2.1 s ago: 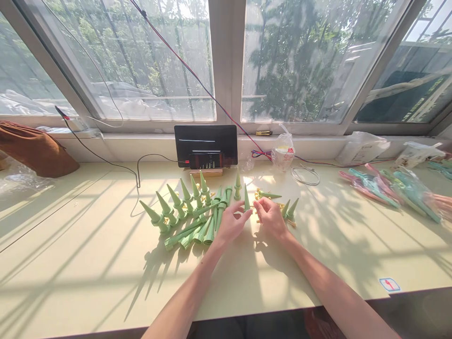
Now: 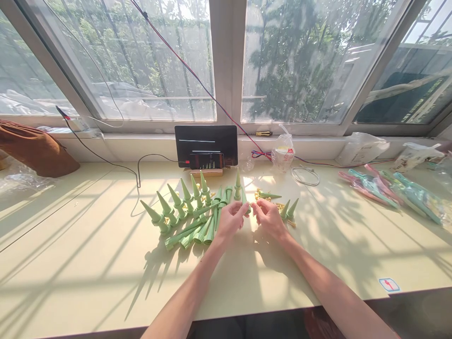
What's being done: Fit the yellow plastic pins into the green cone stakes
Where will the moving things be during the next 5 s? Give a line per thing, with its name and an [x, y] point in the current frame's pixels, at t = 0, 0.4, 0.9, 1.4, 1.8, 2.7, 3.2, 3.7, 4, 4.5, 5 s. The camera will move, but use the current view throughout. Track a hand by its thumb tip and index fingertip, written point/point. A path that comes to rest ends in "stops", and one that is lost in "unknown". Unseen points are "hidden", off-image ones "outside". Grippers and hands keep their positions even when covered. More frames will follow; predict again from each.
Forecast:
green cone stake: [245, 201] [246, 199] [247, 200] [247, 203] [247, 203] [246, 201] [249, 201] [251, 204] [251, 206] [252, 207] [245, 200]
left hand: [250, 203]/[249, 210] [252, 205]/[248, 204] [252, 208]/[248, 201] [251, 210]/[248, 201] [251, 209]/[250, 201] [253, 206]/[252, 210] [255, 211]/[252, 205] [255, 213]/[251, 205] [254, 213]/[256, 205] [255, 214]/[258, 206] [252, 204]/[254, 210]

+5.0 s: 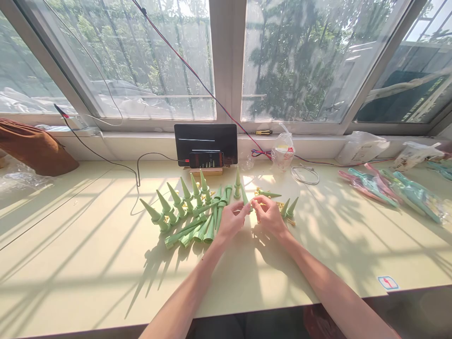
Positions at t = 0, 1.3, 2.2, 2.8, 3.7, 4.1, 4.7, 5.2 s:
green cone stake: [245, 199] [247, 199] [248, 201] [249, 210] [248, 210] [248, 209] [249, 202] [252, 198]
left hand: [252, 203]/[253, 209] [253, 207]/[251, 204] [251, 207]/[247, 199] [248, 201]/[248, 215] [251, 205]/[248, 211] [253, 208]/[249, 209] [250, 208]/[251, 207] [246, 201]/[245, 205]
right hand: [253, 201]/[252, 205] [253, 201]/[257, 213] [255, 198]/[258, 210] [254, 201]/[254, 211] [253, 200]/[256, 213] [253, 200]/[258, 213] [254, 200]/[258, 213] [258, 196]/[260, 208]

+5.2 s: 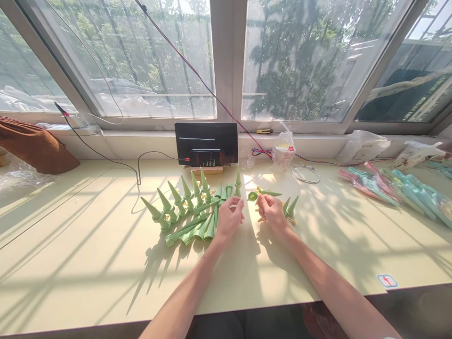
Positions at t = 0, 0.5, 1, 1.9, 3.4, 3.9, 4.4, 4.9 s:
green cone stake: [253, 197] [248, 208] [246, 200] [248, 198] [248, 207] [248, 208] [248, 208] [252, 200]
left hand: [246, 199]/[246, 204] [249, 198]/[250, 208] [251, 202]/[249, 208] [252, 207]/[249, 203] [251, 203]/[250, 209] [251, 204]/[249, 208] [251, 205]/[251, 206] [254, 201]/[254, 201]
right hand: [259, 194]/[260, 207] [253, 201]/[252, 209] [254, 200]/[252, 207] [253, 199]/[257, 212] [254, 201]/[253, 209] [254, 200]/[256, 211] [254, 199]/[256, 211] [260, 196]/[259, 205]

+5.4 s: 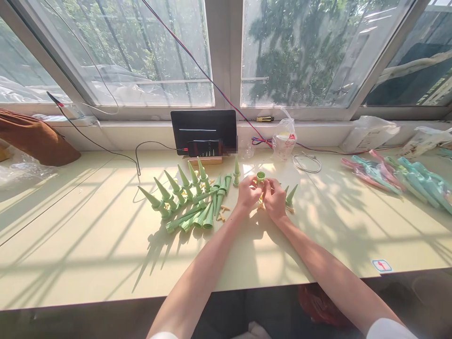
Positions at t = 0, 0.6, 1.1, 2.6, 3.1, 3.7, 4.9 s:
green cone stake: [261, 178] [258, 179] [255, 181] [250, 185] stops
left hand: [262, 184]/[265, 183] [260, 185]/[265, 176] [259, 181]/[262, 172] [254, 175]/[251, 184] [255, 178]/[251, 184] stops
right hand: [266, 181]/[262, 182] [267, 181]/[263, 179] [263, 182]/[261, 178] [258, 185]/[257, 183] [256, 186]/[255, 184] [257, 186]/[255, 191] [256, 183]/[258, 196]

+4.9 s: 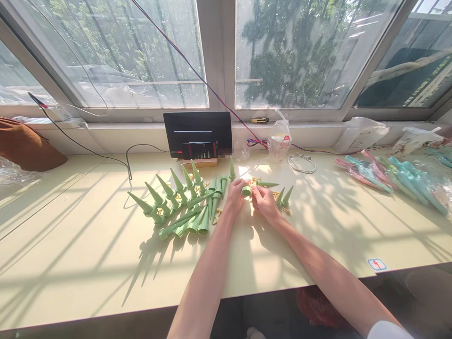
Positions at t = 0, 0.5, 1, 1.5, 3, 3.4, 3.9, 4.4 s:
right hand: [252, 185]/[254, 198] [252, 186]/[254, 198] [253, 186]/[252, 191] [252, 186]/[252, 188] [256, 188]/[252, 184] [255, 187]/[252, 182] [252, 189]/[248, 183] [251, 190]/[248, 187]

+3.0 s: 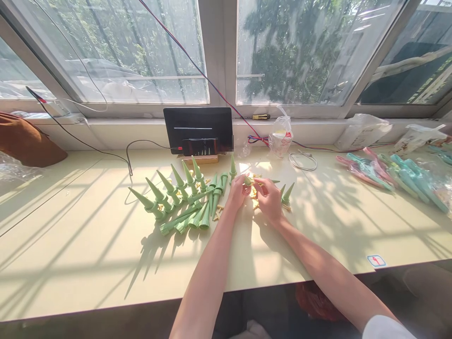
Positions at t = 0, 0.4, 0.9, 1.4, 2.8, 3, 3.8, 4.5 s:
right hand: [256, 185]/[252, 180] [255, 184]/[252, 179] [253, 186]/[249, 180] [252, 186]/[249, 184] [249, 186]/[251, 191] [250, 186]/[250, 191] [247, 188]/[249, 192] [248, 186]/[252, 194]

